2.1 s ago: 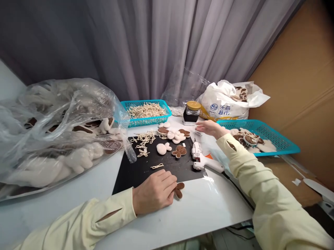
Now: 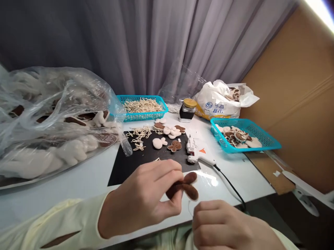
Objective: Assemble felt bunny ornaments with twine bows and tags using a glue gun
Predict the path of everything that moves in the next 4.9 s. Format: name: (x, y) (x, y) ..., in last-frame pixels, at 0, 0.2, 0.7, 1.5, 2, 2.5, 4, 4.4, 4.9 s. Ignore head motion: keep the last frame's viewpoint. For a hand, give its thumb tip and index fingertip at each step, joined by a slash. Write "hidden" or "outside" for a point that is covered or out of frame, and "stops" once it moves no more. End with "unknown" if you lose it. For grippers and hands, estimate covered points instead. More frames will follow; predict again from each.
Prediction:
brown and white felt bunny: (183, 187) (197, 194) (197, 178) (199, 173) (202, 180) (200, 190) (197, 191) (192, 180) (188, 174)
left hand: (178, 182)/(186, 183) (193, 191)/(198, 195) (198, 183)/(204, 188) (203, 177)/(206, 179) (200, 181)/(207, 183) (195, 187)/(208, 195) (196, 190)/(200, 193) (195, 183)/(199, 183) (194, 177)/(195, 177)

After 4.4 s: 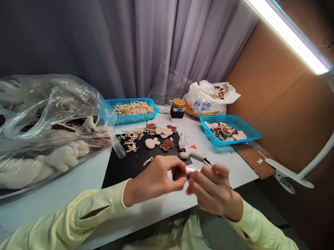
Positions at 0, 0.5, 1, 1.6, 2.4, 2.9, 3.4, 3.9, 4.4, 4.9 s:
brown and white felt bunny: (181, 173) (177, 168) (184, 171) (184, 164) (187, 178) (179, 177) (169, 175) (167, 157) (169, 148) (169, 150)
left hand: (183, 176)/(186, 174) (183, 170)/(184, 170) (186, 171)/(186, 170) (182, 159)/(186, 162) (192, 178)/(193, 177) (186, 180)/(184, 169) (172, 178)/(172, 168) (171, 159)/(169, 159) (167, 151)/(165, 150) (170, 145)/(171, 150)
right hand: (192, 178)/(194, 188) (193, 170)/(190, 179) (187, 159)/(193, 169) (192, 175)/(192, 187) (197, 181)/(192, 189) (184, 151)/(178, 155) (168, 151)/(165, 151) (175, 158)/(172, 149) (176, 164)/(174, 158) (176, 162)/(176, 158)

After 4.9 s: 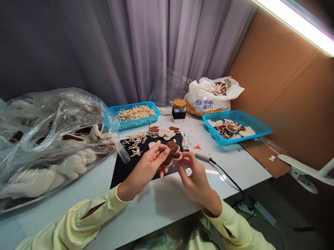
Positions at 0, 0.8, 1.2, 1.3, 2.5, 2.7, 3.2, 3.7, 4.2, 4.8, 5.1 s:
brown and white felt bunny: (170, 153) (168, 170) (166, 152) (166, 148) (165, 132) (165, 134) (170, 138) (164, 150) (172, 166) (170, 176) (176, 173)
left hand: (170, 148)/(172, 154) (174, 172)/(174, 174) (165, 157)/(166, 160) (163, 153)/(164, 154) (162, 139)/(164, 135) (165, 141)/(168, 141) (171, 143)/(172, 143) (164, 149)/(165, 150) (171, 170)/(175, 164) (165, 188)/(168, 198) (167, 182)/(175, 172)
right hand: (179, 165)/(178, 161) (164, 154)/(161, 149) (169, 145)/(167, 138) (170, 143)/(169, 134) (158, 132)/(159, 133) (158, 132)/(159, 131) (159, 128)/(161, 130) (168, 131)/(159, 137) (185, 164)/(177, 167) (188, 187)/(182, 178) (193, 180)/(180, 175)

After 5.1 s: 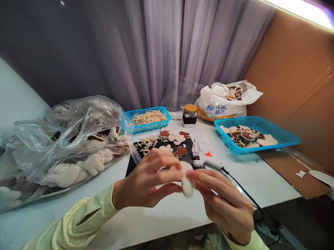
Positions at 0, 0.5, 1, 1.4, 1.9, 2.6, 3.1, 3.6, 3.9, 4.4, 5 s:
brown and white felt bunny: (186, 178) (177, 178) (178, 178) (184, 173) (181, 181) (158, 138) (160, 139) hidden hidden hidden (162, 140)
brown and white felt bunny: (184, 135) (184, 135) (184, 135) (184, 135) (184, 135) (184, 135) (184, 135) (184, 135) (184, 135) (184, 149) (183, 171)
left hand: (176, 186)/(185, 177) (180, 170)/(183, 176) (180, 171)/(185, 172) (184, 181)/(186, 171) (183, 164)/(185, 166) (161, 137)/(160, 139) (162, 144)/(162, 145) (176, 140)/(178, 136) (173, 135)/(179, 131) (189, 135)/(190, 132) (182, 174)/(182, 176)
right hand: (203, 187)/(190, 181) (192, 194)/(178, 202) (191, 189)/(182, 201) (191, 174)/(192, 173) (190, 172)/(193, 174) (203, 152)/(187, 163) (195, 157)/(212, 184) (202, 181)/(207, 189) (201, 182)/(209, 191) (200, 182)/(207, 191) (191, 170)/(183, 168)

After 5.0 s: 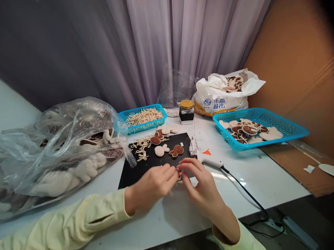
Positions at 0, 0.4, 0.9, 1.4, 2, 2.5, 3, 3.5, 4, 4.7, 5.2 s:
brown and white felt bunny: (179, 174) (177, 188) (178, 184) (177, 182) (179, 184) (180, 186) (180, 187) (179, 187) (178, 188) (174, 176) (207, 168)
left hand: (177, 178)/(178, 180) (177, 200)/(182, 191) (177, 192)/(180, 194) (175, 189)/(178, 192) (175, 190)/(180, 191) (176, 189)/(180, 188) (174, 186)/(179, 191) (171, 187)/(177, 192) (171, 187)/(173, 191) (168, 177)/(175, 177) (201, 168)/(206, 172)
right hand: (186, 175)/(178, 173) (188, 181)/(178, 182) (185, 186)/(177, 192) (183, 185)/(176, 192) (184, 185)/(178, 192) (184, 187)/(183, 181) (196, 148)/(197, 144) (193, 116)/(193, 118) (185, 80)/(183, 89) (212, 185)/(209, 194) (227, 197)/(228, 222)

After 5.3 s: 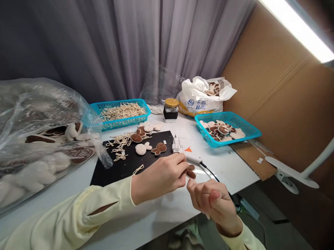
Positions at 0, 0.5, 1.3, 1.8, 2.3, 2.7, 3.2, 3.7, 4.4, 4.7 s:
brown and white felt bunny: (189, 172) (190, 190) (180, 171) (178, 179) (179, 168) (177, 186) (176, 185) (180, 175) (175, 175) (178, 173)
left hand: (185, 171)/(189, 174) (185, 189)/(193, 192) (180, 175)/(182, 174) (177, 182)/(182, 183) (175, 172)/(179, 172) (180, 192)/(180, 195) (180, 189)/(181, 189) (179, 174)/(180, 175) (181, 182)/(181, 178) (182, 177)/(182, 170)
right hand: (211, 192)/(209, 218) (214, 160)/(217, 189) (205, 211)/(205, 231) (181, 144)/(184, 163) (191, 163)/(188, 175) (186, 175)/(185, 188) (188, 198)/(188, 213) (186, 196)/(188, 208) (188, 170)/(183, 180) (188, 174)/(185, 184)

